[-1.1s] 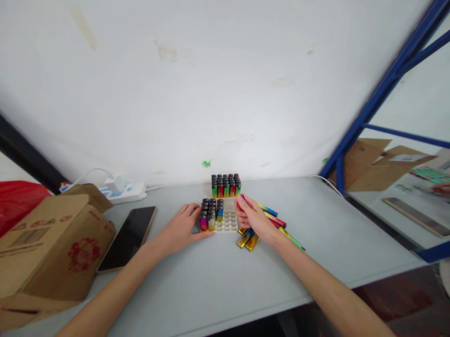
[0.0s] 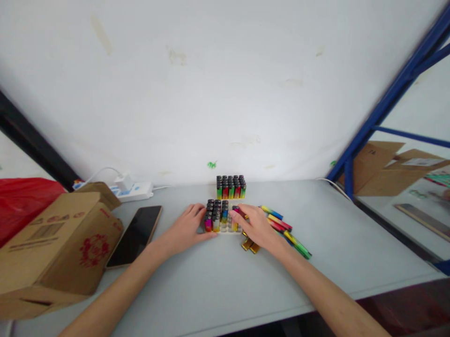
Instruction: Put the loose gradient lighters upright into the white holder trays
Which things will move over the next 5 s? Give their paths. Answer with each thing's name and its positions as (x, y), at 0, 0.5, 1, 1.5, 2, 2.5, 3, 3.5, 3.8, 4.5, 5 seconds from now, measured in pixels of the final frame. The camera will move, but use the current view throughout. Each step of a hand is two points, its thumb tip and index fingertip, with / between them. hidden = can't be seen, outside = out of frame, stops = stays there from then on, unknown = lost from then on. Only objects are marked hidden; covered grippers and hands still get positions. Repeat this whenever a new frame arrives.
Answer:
magenta and gold lighter: (236, 218) (224, 217) stops
red and gold lighter: (281, 223) (281, 223) (281, 223) (281, 223) (280, 221) (273, 197) (251, 208) (248, 215) (247, 212) (238, 210) (227, 222)
right hand: (231, 212)/(237, 222) (221, 225)/(228, 222) (265, 194)/(264, 191) (273, 196)/(273, 199) (282, 227)/(283, 222) (273, 199)/(273, 197) (247, 199)/(247, 205) (245, 203)/(249, 223) (244, 199)/(246, 220) (238, 208)/(235, 214) (228, 222)/(226, 219)

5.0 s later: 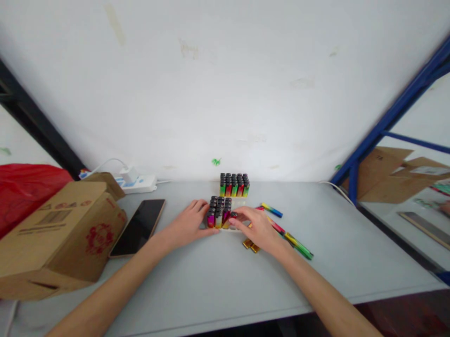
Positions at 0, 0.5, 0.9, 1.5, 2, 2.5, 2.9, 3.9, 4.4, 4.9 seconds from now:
blue and gold lighter: (271, 210) (271, 210) (271, 210) (273, 207) (274, 206) (262, 195) (255, 204) (255, 208) (243, 204) (237, 207)
right hand: (231, 219)/(229, 216) (230, 226)/(226, 220) (225, 224)/(231, 219) (258, 205)/(250, 203) (274, 208)/(268, 200) (257, 198)/(260, 190) (253, 196)/(251, 197) (245, 206)/(248, 214) (241, 205)/(242, 209) (236, 210)/(237, 209)

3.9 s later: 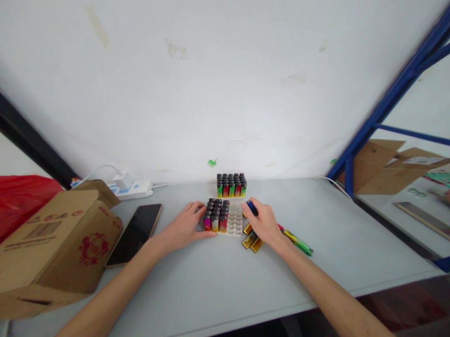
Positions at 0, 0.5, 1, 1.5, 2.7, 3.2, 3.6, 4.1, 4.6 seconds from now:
blue and gold lighter: (252, 208) (239, 204) (234, 207) stops
red and gold lighter: (281, 227) (281, 227) (281, 227) (281, 227) (261, 199) (257, 208) (253, 204) (237, 211) (233, 211)
right hand: (242, 206)/(246, 214) (239, 205)/(240, 210) (234, 211)/(235, 210) (267, 208)/(267, 209) (254, 193)/(253, 200) (254, 197)/(259, 216) (253, 194)/(245, 208) (239, 207)/(239, 211) (232, 214)/(237, 216)

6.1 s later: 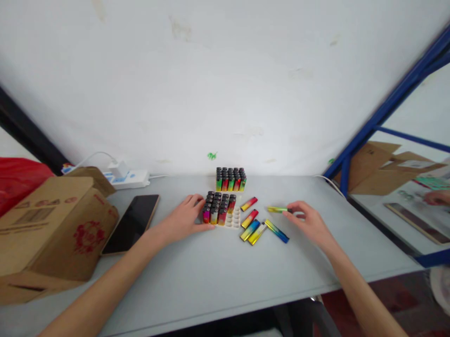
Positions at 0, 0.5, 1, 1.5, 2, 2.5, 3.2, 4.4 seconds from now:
green and gold lighter: (279, 210) (255, 191) (256, 201) (250, 204) (234, 208) stops
blue and gold lighter: (277, 231) (277, 231) (277, 231) (277, 231) (277, 231) (277, 231) (277, 222) (253, 205)
right hand: (284, 212)/(287, 210) (249, 186)/(251, 190) (248, 200)/(255, 206) (240, 204)/(245, 213) (231, 208)/(238, 214) (258, 192)/(259, 204) (268, 220)/(272, 216) (241, 202)/(251, 216)

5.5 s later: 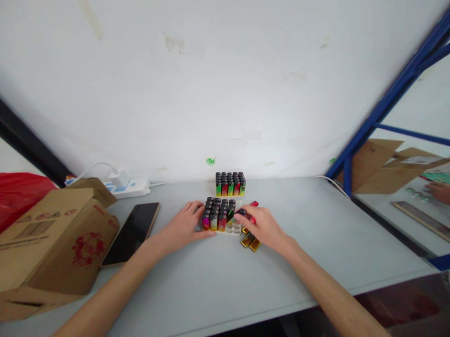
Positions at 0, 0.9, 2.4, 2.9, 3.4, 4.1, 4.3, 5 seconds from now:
silver and gold lighter: (255, 244) (255, 244) (273, 212) (258, 187) (258, 197) (255, 205) (255, 202) (248, 206)
right hand: (235, 217)/(241, 224) (228, 226)/(238, 227) (269, 221)/(270, 201) (250, 189)/(251, 188) (250, 194)/(255, 209) (247, 203)/(254, 215) (246, 202)/(254, 215) (246, 206)/(248, 216)

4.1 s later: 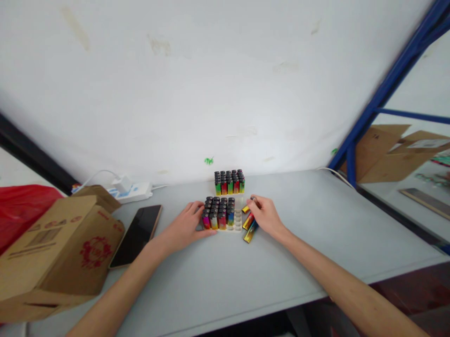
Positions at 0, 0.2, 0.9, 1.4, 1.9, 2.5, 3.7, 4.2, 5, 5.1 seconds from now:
silver and gold lighter: (253, 201) (253, 199) (246, 203) (233, 220) stops
pink-red and gold lighter: (247, 209) (247, 209) (247, 209) (247, 209) (247, 209) (249, 204) (259, 196) (245, 200) (240, 205) (240, 206)
right hand: (246, 200)/(254, 212) (245, 199)/(254, 211) (244, 203)/(247, 213) (230, 220)/(240, 225) (231, 224)/(240, 225) (252, 206)/(252, 203) (252, 193)/(259, 204) (244, 197)/(247, 205) (238, 206)/(244, 211) (238, 209)/(243, 212)

